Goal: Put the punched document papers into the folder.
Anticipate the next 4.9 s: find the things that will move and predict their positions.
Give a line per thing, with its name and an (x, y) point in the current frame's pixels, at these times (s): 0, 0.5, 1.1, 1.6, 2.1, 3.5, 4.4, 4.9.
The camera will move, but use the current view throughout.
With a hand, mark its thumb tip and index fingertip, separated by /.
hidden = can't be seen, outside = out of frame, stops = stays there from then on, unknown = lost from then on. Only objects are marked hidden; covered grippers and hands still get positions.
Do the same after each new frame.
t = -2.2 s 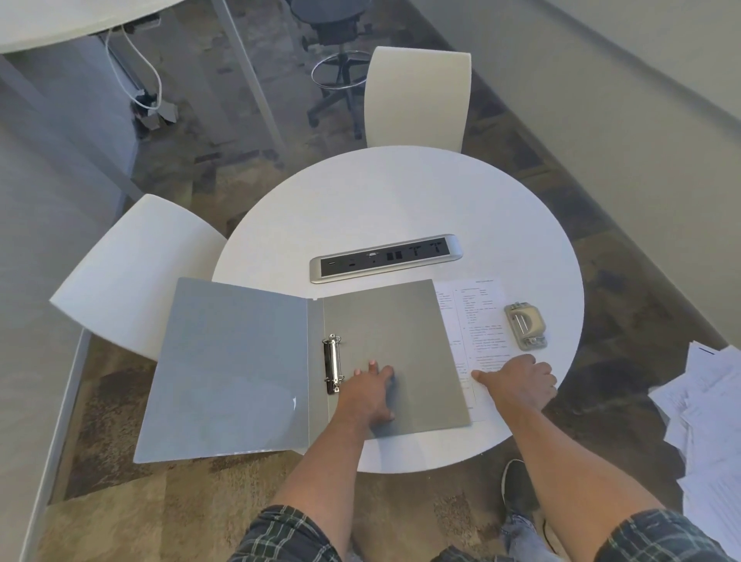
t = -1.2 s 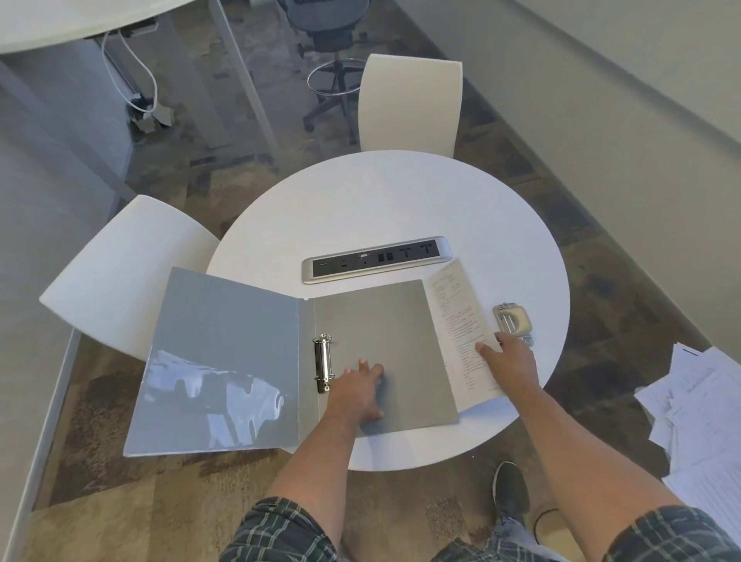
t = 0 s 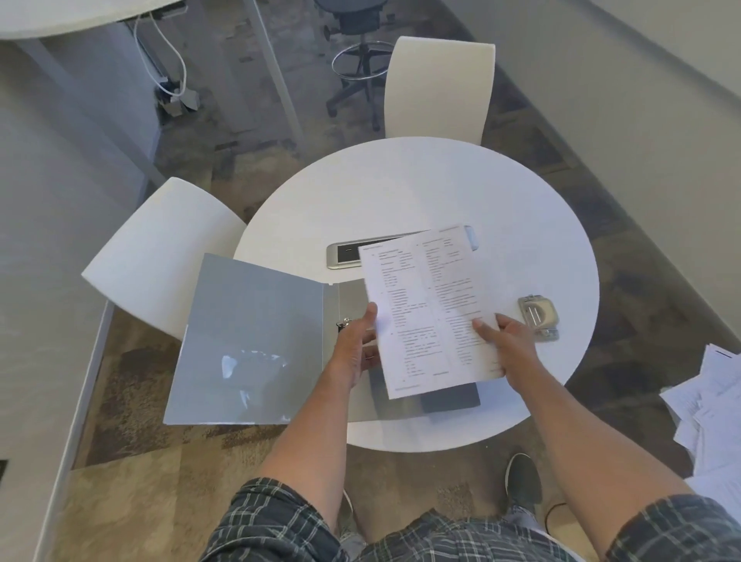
punched printed papers: (431, 311) (393, 332) stops
left hand: (378, 306)/(389, 324) (371, 346)/(365, 333) (369, 349)/(366, 334) (371, 351)/(365, 335) (371, 349)/(367, 331) (370, 350)/(364, 336) (372, 350)/(367, 334) (374, 348)/(370, 334)
right hand: (473, 324)/(472, 323) (438, 313)/(435, 326) (431, 306)/(424, 289) (429, 311)/(428, 288) (431, 308)/(433, 293) (435, 306)/(433, 301) (437, 300)/(426, 311) (438, 299)/(431, 302)

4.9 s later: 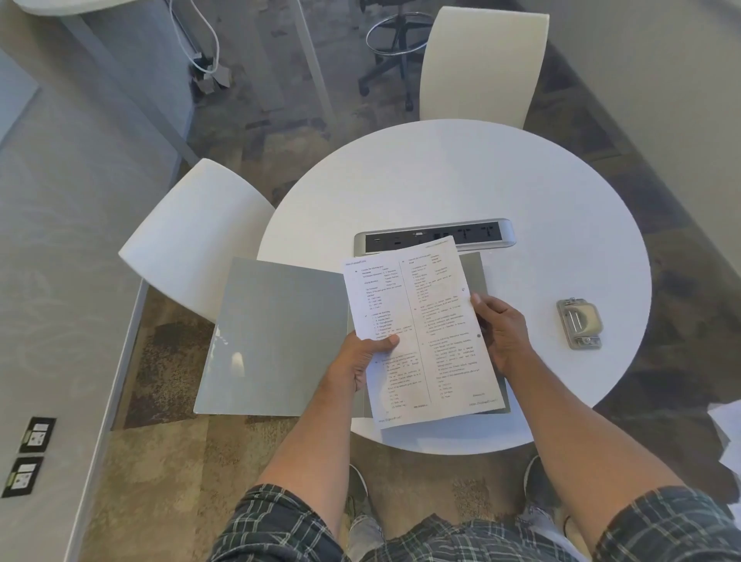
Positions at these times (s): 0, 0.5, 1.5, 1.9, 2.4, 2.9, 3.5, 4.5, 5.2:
left hand: (400, 346)/(396, 330) (404, 346)/(401, 327) (403, 339)/(397, 322) (402, 340)/(396, 324) (403, 341)/(396, 327) (405, 344)/(397, 330) (402, 346)/(395, 331) (438, 306)/(445, 302) (380, 324)/(378, 328)
right hand: (472, 299)/(464, 302) (470, 300)/(465, 297) (468, 302)/(469, 311) (468, 304)/(472, 308) (469, 306)/(475, 310) (469, 306)/(476, 307) (469, 307)/(476, 299) (453, 286)/(413, 290) (454, 334)/(446, 314)

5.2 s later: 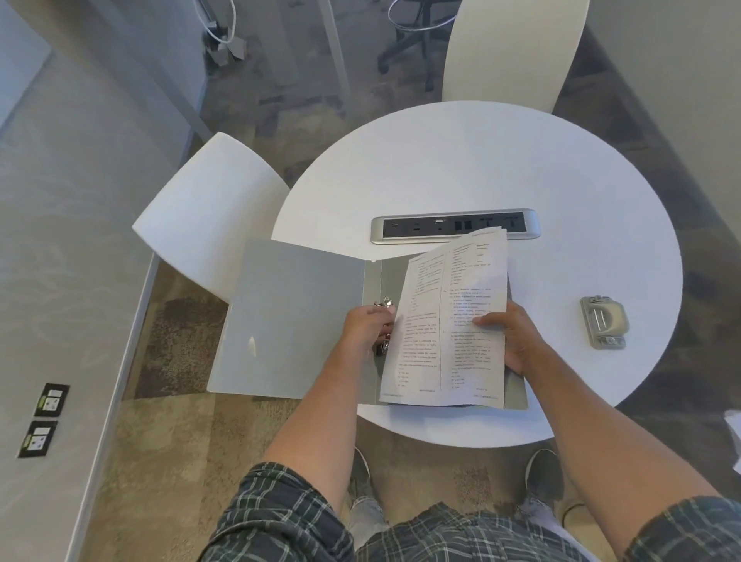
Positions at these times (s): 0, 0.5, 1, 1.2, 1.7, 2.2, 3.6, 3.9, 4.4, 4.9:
left hand: (396, 313)/(395, 316) (388, 312)/(381, 314) (388, 304)/(386, 307) (386, 301)/(383, 305) (388, 299)/(384, 303) (391, 300)/(384, 307) (389, 304)/(380, 304) (393, 308)/(386, 309) (388, 322)/(382, 326) (390, 338)/(385, 343)
right hand: (474, 327)/(466, 305) (466, 325)/(460, 305) (469, 333)/(465, 312) (464, 326)/(464, 309) (464, 323)/(469, 311) (470, 322)/(475, 314) (475, 324)/(493, 311) (478, 324)/(497, 310) (477, 325)/(495, 311) (473, 329)/(489, 318)

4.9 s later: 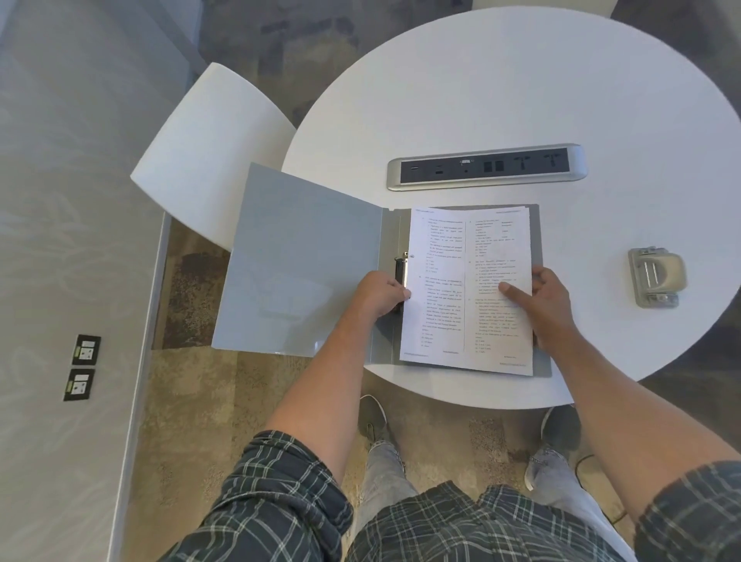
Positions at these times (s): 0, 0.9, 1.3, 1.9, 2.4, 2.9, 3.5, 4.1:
left hand: (407, 295)/(403, 300) (404, 305)/(403, 304) (404, 302)/(403, 304) (405, 305)/(400, 305) (410, 308)/(404, 307) (424, 306)/(395, 308) (419, 298)/(396, 307) (415, 303)/(401, 308)
right hand: (501, 286)/(519, 273) (505, 288)/(533, 271) (503, 295)/(538, 261) (420, 316)/(414, 293) (423, 323)/(416, 298) (430, 323)/(418, 303) (427, 330)/(416, 295) (423, 336)/(416, 296)

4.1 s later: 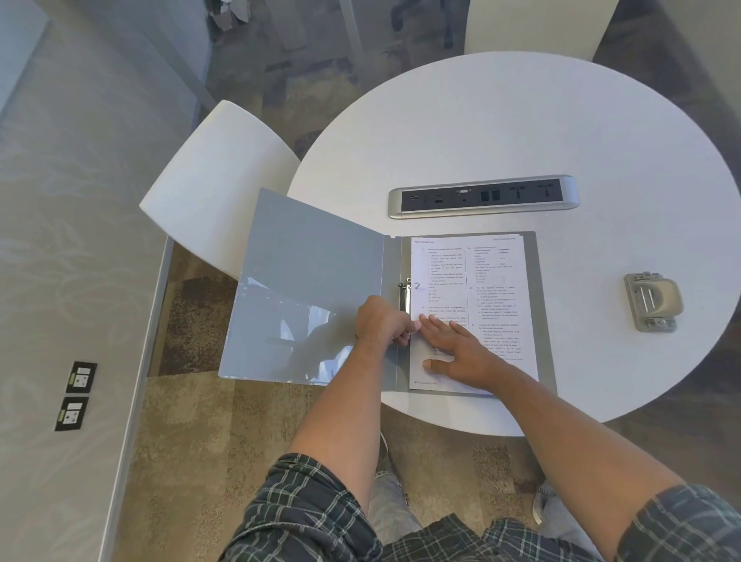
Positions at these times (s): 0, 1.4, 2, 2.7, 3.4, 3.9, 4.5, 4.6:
punched printed papers: (471, 312) (471, 312) (471, 312) (469, 315) (466, 315) (461, 311) (396, 305) (385, 317)
left hand: (418, 328)/(405, 332) (402, 318)/(398, 327) (413, 328)/(408, 324) (417, 323)/(410, 323) (407, 323)/(408, 322) (429, 313)/(419, 321) (420, 277)/(390, 285) (392, 277)/(378, 277)
right hand: (427, 361)/(419, 321) (417, 363)/(414, 318) (418, 358)/(414, 319) (487, 327)/(532, 319) (492, 326)/(508, 323) (471, 311)/(480, 307) (403, 319)/(391, 293) (398, 327)/(376, 297)

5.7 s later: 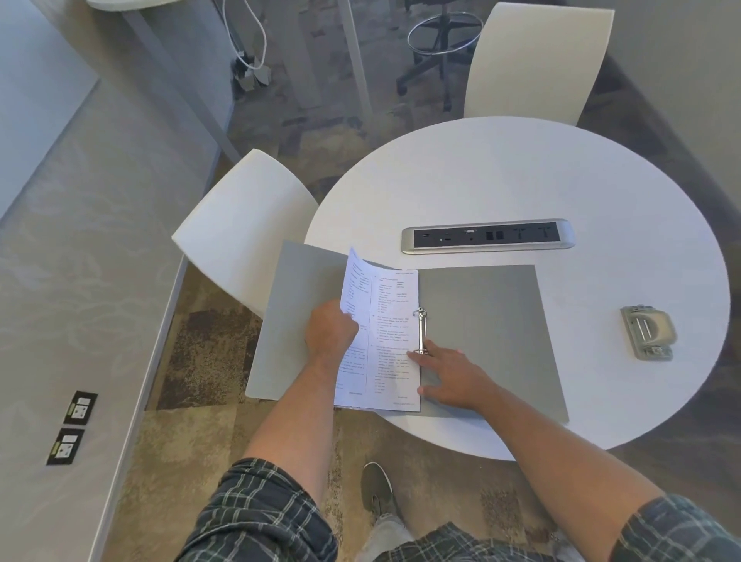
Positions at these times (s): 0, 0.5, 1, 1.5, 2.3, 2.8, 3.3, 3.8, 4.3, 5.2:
punched printed papers: (379, 334) (384, 333) (437, 323) (472, 344) (486, 346) stops
left hand: (347, 317)/(350, 317) (371, 311)/(374, 312) (439, 300)/(446, 321) (449, 326)/(445, 334) (417, 352)/(420, 357) (424, 345)/(418, 346) (419, 346)/(421, 342) (436, 347)/(431, 345) (435, 348)/(427, 355) (435, 357)/(422, 362)
right hand: (418, 388)/(410, 350) (414, 385)/(412, 360) (452, 330)/(438, 321) (506, 344)/(504, 335) (458, 363)/(445, 337) (452, 375)/(437, 350) (453, 378)/(439, 345) (451, 379)/(437, 342) (435, 372)/(438, 345) (443, 362)/(436, 332)

